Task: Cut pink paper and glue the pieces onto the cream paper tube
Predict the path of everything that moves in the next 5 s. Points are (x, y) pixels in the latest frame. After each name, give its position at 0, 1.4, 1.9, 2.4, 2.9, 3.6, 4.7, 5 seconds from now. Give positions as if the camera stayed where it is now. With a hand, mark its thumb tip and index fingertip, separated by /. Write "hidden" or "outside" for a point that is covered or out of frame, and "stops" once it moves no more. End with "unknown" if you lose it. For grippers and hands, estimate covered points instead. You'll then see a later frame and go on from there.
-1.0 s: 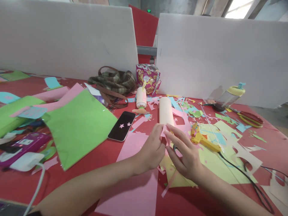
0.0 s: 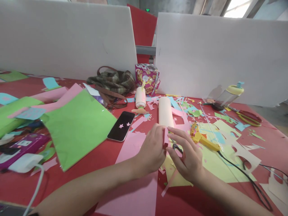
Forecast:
pink paper strip: (166, 137) (169, 141) (168, 141) (164, 141) (162, 143) (175, 136) (159, 149) (159, 151)
yellow hot glue gun: (200, 137) (200, 137) (200, 137) (200, 137) (200, 137) (200, 137) (196, 134) (200, 128)
left hand: (163, 145)/(170, 138) (174, 146)/(174, 139) (169, 146)/(172, 144) (166, 138)/(172, 136) (161, 129)/(170, 130) (173, 140)/(171, 132) (159, 142)/(159, 138) (158, 143)/(157, 137)
right hand: (169, 148)/(168, 137) (168, 152)/(171, 135) (169, 150)/(169, 145) (173, 150)/(174, 146) (172, 152)/(168, 156) (186, 131)/(181, 131) (203, 142)/(203, 139) (205, 137)/(202, 129)

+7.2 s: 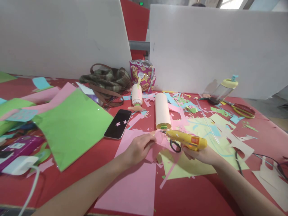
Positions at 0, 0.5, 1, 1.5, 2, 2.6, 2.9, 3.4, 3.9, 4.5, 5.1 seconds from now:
pink paper strip: (156, 145) (156, 142) (156, 142) (157, 144) (161, 147) (163, 148) (163, 148) (163, 150) (163, 150) (164, 150) (165, 153)
yellow hot glue gun: (187, 140) (187, 139) (190, 128) (188, 128) (190, 130) stops
left hand: (152, 142)/(155, 144) (150, 140)/(154, 142) (151, 140)/(154, 141) (153, 141)/(156, 140) (157, 145)/(159, 146) (157, 141)/(155, 139) (158, 139)/(161, 142) (160, 143)/(160, 143) (160, 143)/(160, 145) (160, 144)/(159, 147) (160, 145)/(157, 143)
right hand: (184, 152)/(185, 154) (184, 149)/(190, 155) (190, 134)/(190, 129) (193, 131)/(194, 124) (171, 146)/(171, 148) (171, 146)/(171, 149) (170, 146)/(171, 149) (170, 147)/(171, 150) (170, 147)/(171, 149) (169, 146)/(170, 145) (170, 148)/(169, 151)

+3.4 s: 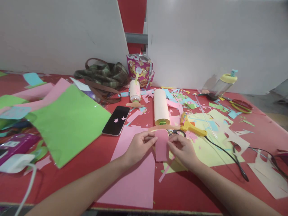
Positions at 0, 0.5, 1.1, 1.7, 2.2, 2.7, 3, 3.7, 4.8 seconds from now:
pink paper strip: (162, 145) (162, 145) (163, 145) (164, 149) (164, 152) (164, 144) (163, 141) stops
left hand: (159, 139)/(159, 139) (159, 139)/(159, 140) (159, 139)/(157, 143) (159, 141)/(155, 139) (155, 139)/(154, 139) (162, 145)/(160, 148) (161, 143)/(160, 145) (155, 139)/(154, 139) (152, 135)/(151, 135)
right hand: (168, 143)/(170, 146) (168, 142)/(170, 144) (168, 142)/(169, 140) (169, 144)/(168, 146) (167, 147)/(166, 149) (169, 139)/(171, 141) (168, 143)/(168, 146) (174, 142)/(169, 143) (174, 141)/(171, 144)

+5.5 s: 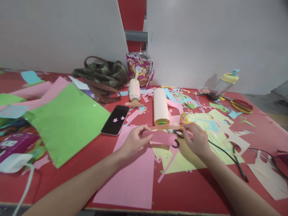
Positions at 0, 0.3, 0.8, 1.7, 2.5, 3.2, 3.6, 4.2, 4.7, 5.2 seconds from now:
pink paper strip: (160, 137) (159, 128) (154, 127) (154, 126) (155, 128) (154, 127) (152, 125) (151, 123) stops
yellow hot glue gun: (185, 122) (186, 124) (189, 120) (196, 126) (195, 128) (195, 128) (195, 128) (195, 128) (194, 124) (195, 120)
left hand: (153, 136)/(150, 136) (151, 132)/(146, 130) (149, 131)/(143, 128) (149, 129)/(142, 127) (149, 130)/(144, 129) (149, 130)/(143, 128) (149, 128)/(143, 127) (147, 127)/(141, 127) stops
right hand: (185, 130)/(181, 128) (191, 130)/(189, 123) (195, 128)/(191, 120) (186, 135)/(187, 138) (185, 137)/(189, 142) (185, 136)/(189, 141) (185, 136)/(188, 142) (185, 136)/(189, 142) (185, 131)/(186, 134) (195, 127)/(199, 122)

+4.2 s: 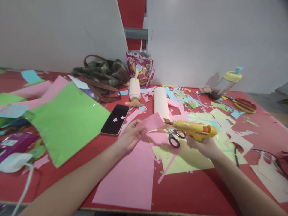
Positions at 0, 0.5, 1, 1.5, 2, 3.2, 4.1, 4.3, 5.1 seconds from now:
pink paper strip: (151, 123) (150, 122) (150, 122) (141, 113) (136, 111) (134, 118) (137, 122) stops
yellow hot glue gun: (196, 129) (195, 125) (196, 120) (194, 123) (198, 126) stops
cream paper tube: (161, 104) (161, 104) (161, 104) (161, 104) (160, 106) hidden (162, 132) stops
left hand: (147, 127)/(141, 127) (146, 126)/(140, 127) (147, 125)/(140, 128) (138, 118)/(134, 120) (132, 115)/(129, 114) (127, 121)/(126, 119) (130, 124)/(130, 124) stops
right hand: (186, 137)/(190, 143) (186, 131)/(187, 134) (196, 127)/(200, 122) (191, 120)/(192, 112) (160, 103)/(170, 96) unknown

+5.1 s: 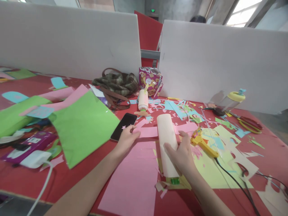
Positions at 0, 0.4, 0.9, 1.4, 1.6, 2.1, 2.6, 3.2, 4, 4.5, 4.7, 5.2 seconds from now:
pink paper strip: (146, 132) (146, 132) (147, 130) (145, 132) (147, 131) (148, 131) (149, 132) (148, 133) (144, 138) (143, 135) (153, 129) (157, 106)
cream paper tube: (169, 146) (169, 146) (169, 144) (169, 144) (170, 144) (171, 143) (171, 144) (171, 144) (169, 144) (169, 144) (174, 142) (178, 119)
left hand: (140, 134)/(139, 133) (142, 133)/(140, 132) (143, 132)/(140, 131) (140, 128)/(140, 126) (146, 130)/(146, 126) (155, 125)/(153, 128) (158, 126)/(154, 129) (158, 129)/(151, 131) (157, 133)/(153, 134) (156, 134)/(154, 131) (156, 124)/(154, 119) (155, 124)/(154, 124)
right hand: (169, 143)/(179, 131) (169, 143)/(179, 131) (170, 143)/(180, 132) (170, 141)/(179, 130) (171, 141)/(180, 130) (172, 142)/(180, 129) (171, 143)/(180, 129) (171, 143)/(180, 129) (169, 148)/(178, 130) (169, 146)/(179, 130) (173, 139)/(182, 131) (177, 119)/(189, 111)

